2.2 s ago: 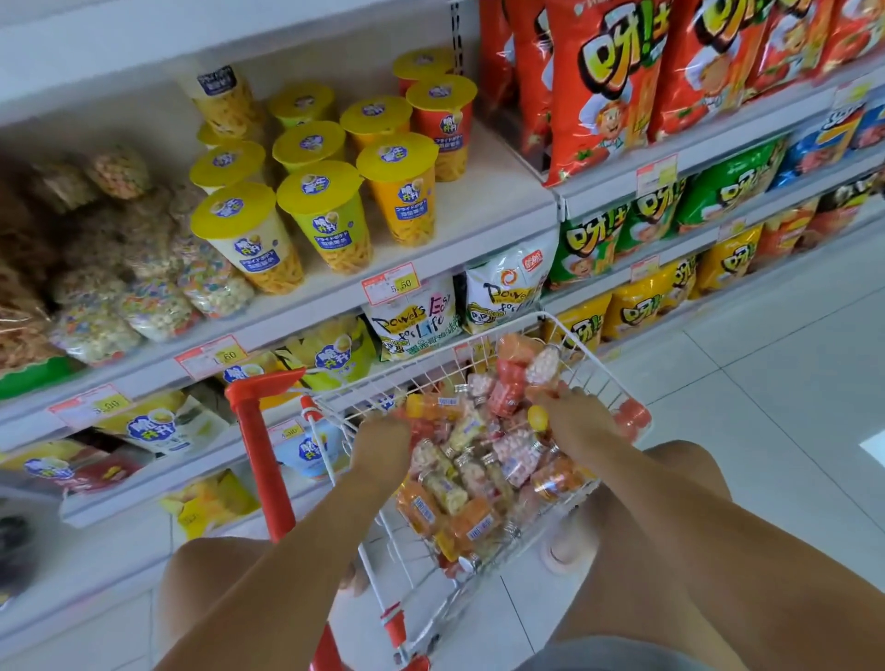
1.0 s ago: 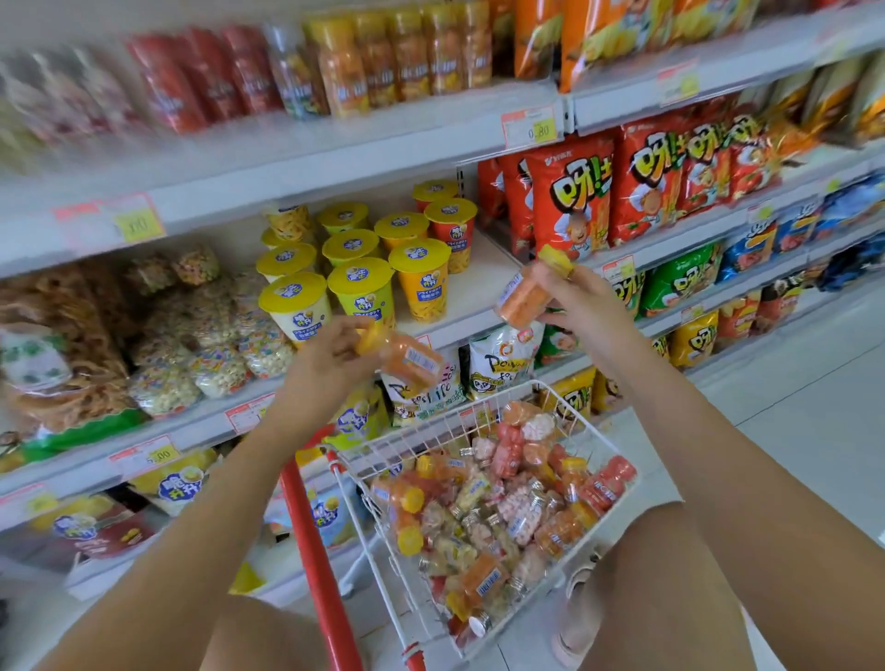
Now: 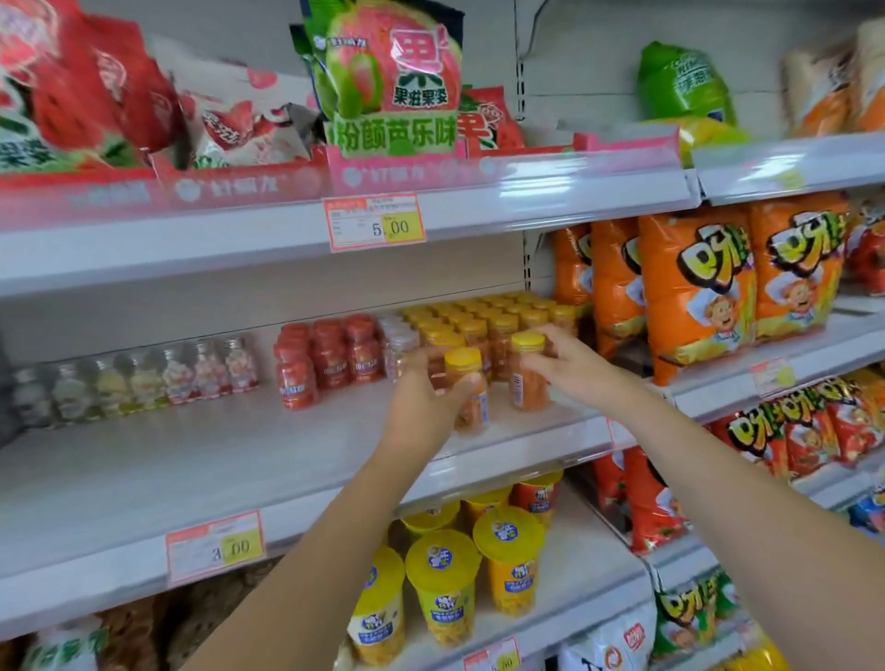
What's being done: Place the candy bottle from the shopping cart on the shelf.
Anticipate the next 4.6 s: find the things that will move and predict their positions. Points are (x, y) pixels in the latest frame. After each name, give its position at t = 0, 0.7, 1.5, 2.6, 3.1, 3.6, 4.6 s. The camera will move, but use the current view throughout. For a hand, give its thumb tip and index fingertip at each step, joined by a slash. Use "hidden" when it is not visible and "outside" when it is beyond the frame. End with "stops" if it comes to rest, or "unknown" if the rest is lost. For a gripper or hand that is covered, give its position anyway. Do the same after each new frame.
orange candy bottle with yellow cap: (467, 390) (485, 383) (494, 375) (487, 367) stops
orange candy bottle with yellow cap: (528, 371) (546, 363) (537, 362) (515, 359) stops
left hand: (480, 374)/(452, 353) (515, 415)/(502, 415) (516, 360)/(498, 323) (505, 340)/(494, 317) outside outside outside
right hand: (514, 361)/(515, 337) (535, 400)/(536, 342) (537, 394)/(537, 356) (531, 378)/(527, 366) (567, 633)/(618, 657) outside outside

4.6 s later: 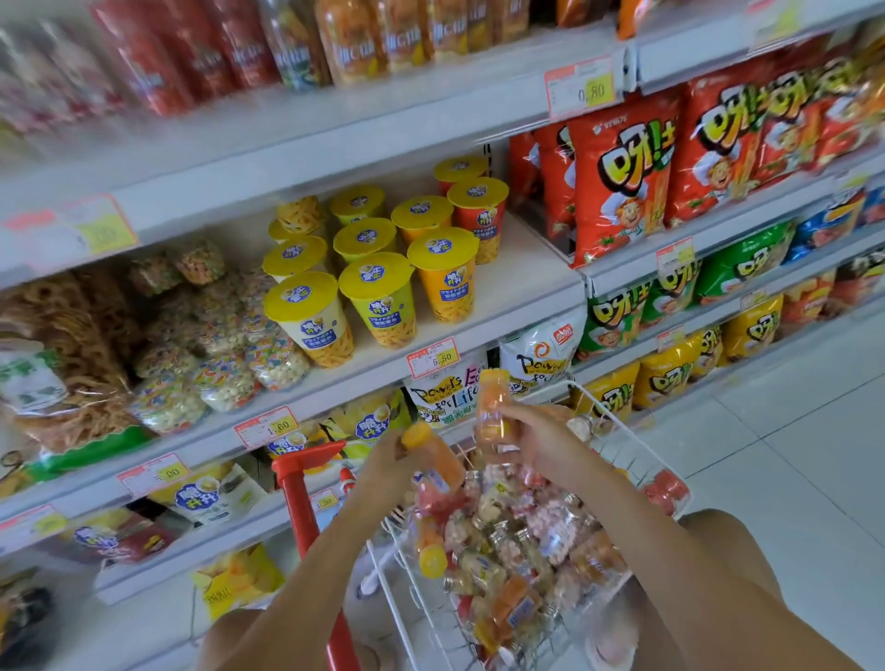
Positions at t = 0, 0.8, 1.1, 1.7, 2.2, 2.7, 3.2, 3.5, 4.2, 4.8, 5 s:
orange candy bottle with yellow cap: (434, 458) outside outside outside (436, 17) outside outside outside stops
orange candy bottle with yellow cap: (495, 411) outside outside outside outside outside outside outside outside stops
left hand: (433, 447)/(432, 448) outside outside outside outside outside outside outside (467, 339)/(434, 372) (477, 544)/(475, 530) (515, 597)/(505, 573)
right hand: (489, 410)/(476, 411) outside outside (509, 5)/outside outside outside (524, 26)/(541, 18) (522, 26)/(542, 29) (527, 272)/(543, 264) (606, 491)/(609, 464) (588, 497)/(600, 473)

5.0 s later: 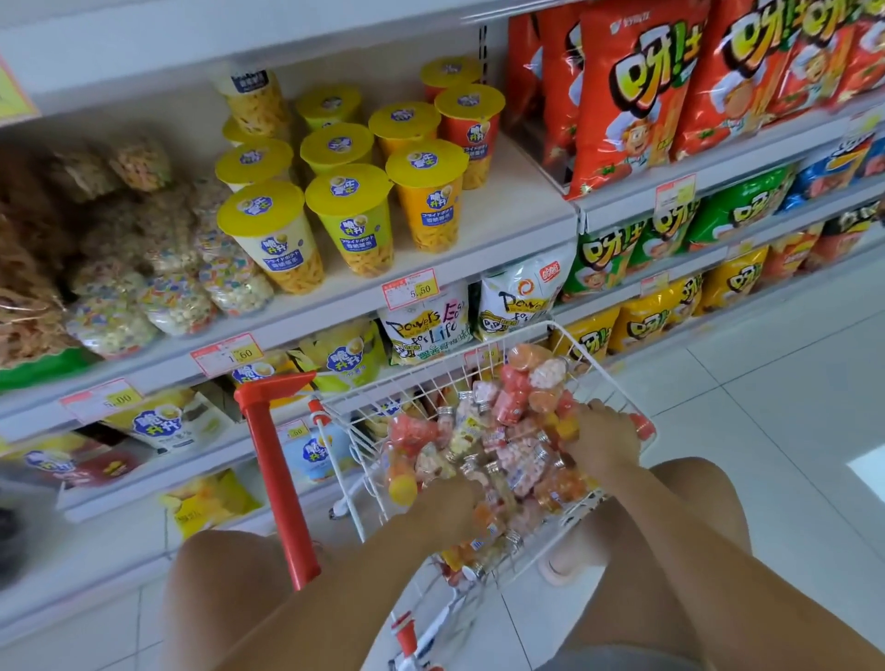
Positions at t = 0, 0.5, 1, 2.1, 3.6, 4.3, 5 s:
orange candy bottle with yellow cap: (477, 520) (470, 493) (141, 308) outside outside outside outside
orange candy bottle with yellow cap: (567, 427) (542, 369) (400, 215) outside outside outside outside
left hand: (481, 524)/(473, 502) (483, 502)/(462, 477) (133, 291)/(266, 298) outside outside outside outside
right hand: (559, 435)/(572, 413) (549, 357)/(553, 333) (410, 175)/(392, 169) outside outside outside outside

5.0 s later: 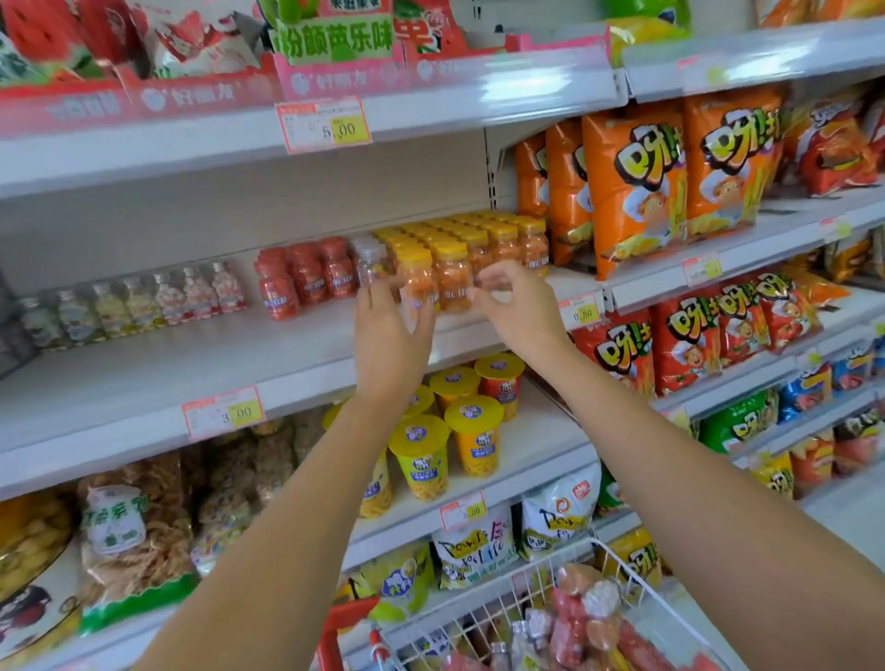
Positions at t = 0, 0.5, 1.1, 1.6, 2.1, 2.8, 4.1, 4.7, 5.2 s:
orange candy bottle with yellow cap: hidden hidden hidden outside (473, 519) (491, 246) (491, 270) stops
orange candy bottle with yellow cap: hidden hidden outside (587, 670) (575, 486) (570, 244) (519, 265) stops
left hand: (431, 299)/(403, 285) outside outside outside (446, 494)/(464, 496) (494, 229)/(495, 208) (496, 248)/(479, 207) (506, 537)/(484, 563) outside
right hand: (468, 289)/(478, 278) (589, 646)/(595, 644) outside outside (592, 466)/(559, 461) (573, 230)/(562, 225) (514, 246)/(520, 256) (565, 494)/(578, 498) (593, 645)/(608, 639)

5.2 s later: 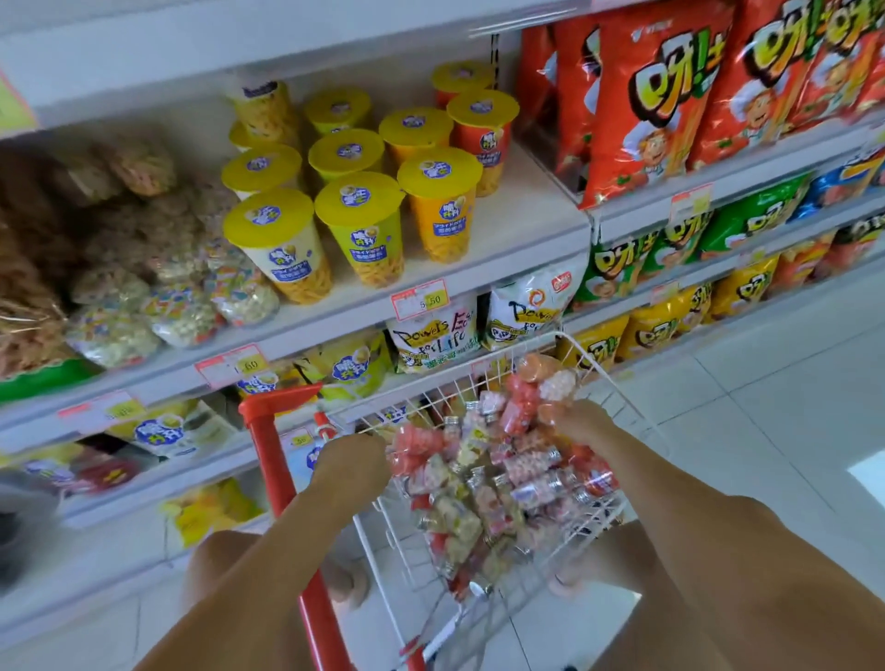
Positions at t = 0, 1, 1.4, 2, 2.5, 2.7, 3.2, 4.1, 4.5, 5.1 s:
orange candy bottle with yellow cap: hidden (552, 462) (554, 468) (531, 447) (514, 287) (534, 56) outside outside outside outside
orange candy bottle with yellow cap: hidden hidden hidden (609, 402) (617, 192) outside outside outside outside outside
left hand: (377, 449)/(374, 452) (522, 471)/(544, 445) (561, 470)/(560, 455) (538, 456)/(544, 443) (468, 262)/(485, 273) (458, 27)/(487, 44) outside outside outside outside
right hand: (543, 422)/(557, 416) (587, 438)/(574, 436) (633, 461)/(621, 441) (602, 399)/(624, 389) (635, 176)/(632, 167) outside outside outside outside outside

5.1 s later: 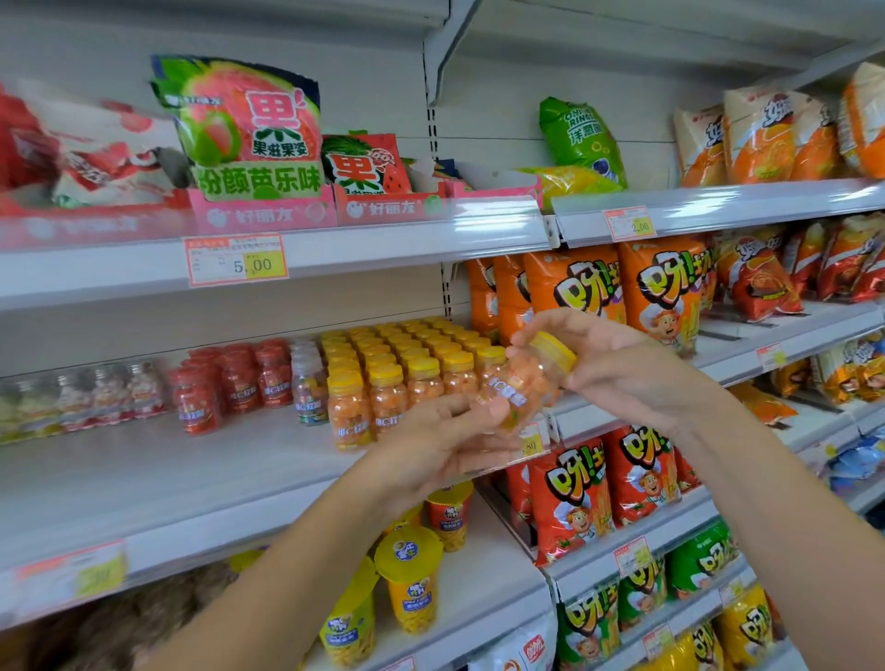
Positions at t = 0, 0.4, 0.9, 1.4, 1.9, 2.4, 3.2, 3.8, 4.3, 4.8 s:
orange candy bottle with yellow cap: (527, 380) (371, 382) (327, 316) (334, 303) (333, 305) (326, 306) stops
left hand: (505, 401)/(516, 406) (399, 421)/(347, 392) (283, 366)/(278, 355) (301, 375)/(307, 344) (306, 374)/(306, 339) (306, 375)/(306, 341) (305, 375)/(305, 340) (305, 375)/(305, 340) (267, 377)/(278, 363) outside
right hand: (550, 387)/(519, 337) (374, 386)/(375, 379) (308, 315)/(333, 315) (315, 313)/(339, 303) (318, 318)/(338, 304) (310, 320)/(333, 309) (318, 317)/(337, 302) (310, 317)/(336, 304) (312, 339)/(334, 355) outside

